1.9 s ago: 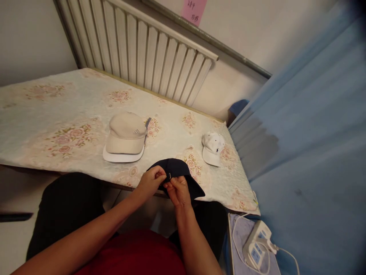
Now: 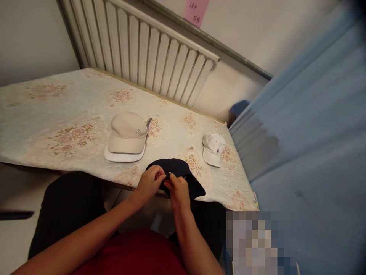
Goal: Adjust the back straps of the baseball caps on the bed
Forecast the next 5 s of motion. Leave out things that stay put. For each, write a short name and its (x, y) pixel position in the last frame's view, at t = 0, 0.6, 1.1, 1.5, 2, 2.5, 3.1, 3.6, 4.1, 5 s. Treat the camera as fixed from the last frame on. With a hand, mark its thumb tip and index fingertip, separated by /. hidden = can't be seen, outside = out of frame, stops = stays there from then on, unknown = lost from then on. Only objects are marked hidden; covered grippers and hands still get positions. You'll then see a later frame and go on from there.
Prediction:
dark navy baseball cap: (174, 173) (175, 172) (176, 172) (176, 174) (176, 174) (176, 172) (178, 171) (174, 170) (176, 159) (172, 157)
left hand: (164, 175)/(164, 177) (156, 173)/(158, 172) (166, 173)/(161, 179) (167, 175)/(161, 180) (165, 175)/(160, 180) (164, 176)/(173, 162) (169, 171)/(175, 161) (166, 170)/(173, 161) (161, 160)/(169, 151) (158, 162)/(160, 149)
right hand: (171, 172)/(173, 179) (173, 170)/(176, 177) (175, 170)/(177, 175) (183, 168)/(184, 168) (185, 167)/(183, 167) (181, 169)/(179, 167) (185, 168)/(181, 165) (186, 166)/(182, 162) (181, 161)/(183, 156) (185, 155)/(180, 150)

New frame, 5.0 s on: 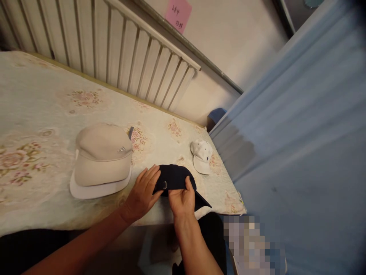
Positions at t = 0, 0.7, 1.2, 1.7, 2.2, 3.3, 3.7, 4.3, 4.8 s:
dark navy baseball cap: (175, 180) (173, 180) (171, 180) (169, 182) stops
left hand: (159, 188)/(161, 173) (149, 176)/(150, 176) (152, 182)/(154, 179) (153, 187)/(160, 178) stops
right hand: (188, 175)/(182, 169) (191, 174)/(185, 168) (191, 174)/(182, 168) (187, 176)/(179, 170) (192, 176)/(182, 169) (178, 176)/(174, 171) (178, 176)/(174, 171) (180, 176)/(175, 170) (184, 175)/(177, 171)

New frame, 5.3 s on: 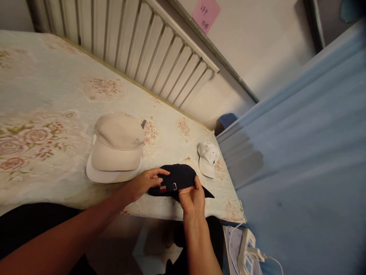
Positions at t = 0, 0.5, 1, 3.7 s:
dark navy baseball cap: (177, 180) (177, 179) (178, 178) (183, 170)
left hand: (164, 180)/(168, 174) (164, 180)/(168, 175) (164, 179)/(168, 172) (157, 184)/(162, 176)
right hand: (195, 174)/(189, 168) (192, 174)/(187, 168) (180, 176)/(181, 174) (178, 169)/(177, 167)

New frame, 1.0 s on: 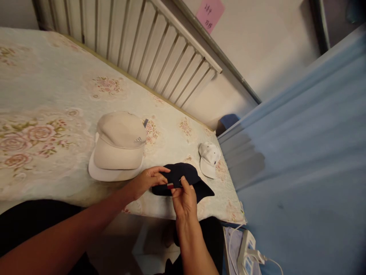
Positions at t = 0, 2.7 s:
dark navy baseball cap: (180, 178) (185, 170)
left hand: (165, 178)/(169, 172) (158, 183)/(163, 176)
right hand: (181, 175)/(182, 173) (180, 169)/(178, 167)

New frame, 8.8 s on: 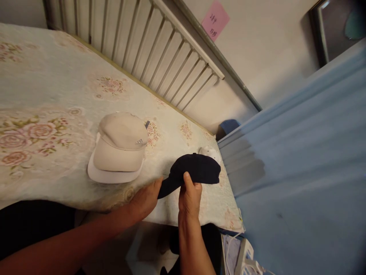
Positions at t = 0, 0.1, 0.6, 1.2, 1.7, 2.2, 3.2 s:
dark navy baseball cap: (190, 170) (190, 170) (187, 175) (185, 177) (186, 180) (186, 177) (185, 182)
right hand: (187, 172)/(190, 165) (188, 172)/(189, 165) (201, 171)/(198, 165) (201, 172)/(195, 166) (209, 173)/(199, 167) (206, 178)/(195, 172) (187, 183)/(190, 172)

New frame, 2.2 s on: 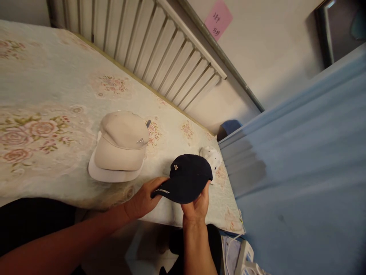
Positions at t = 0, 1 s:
right hand: (207, 178)/(196, 172) (187, 184)/(190, 173)

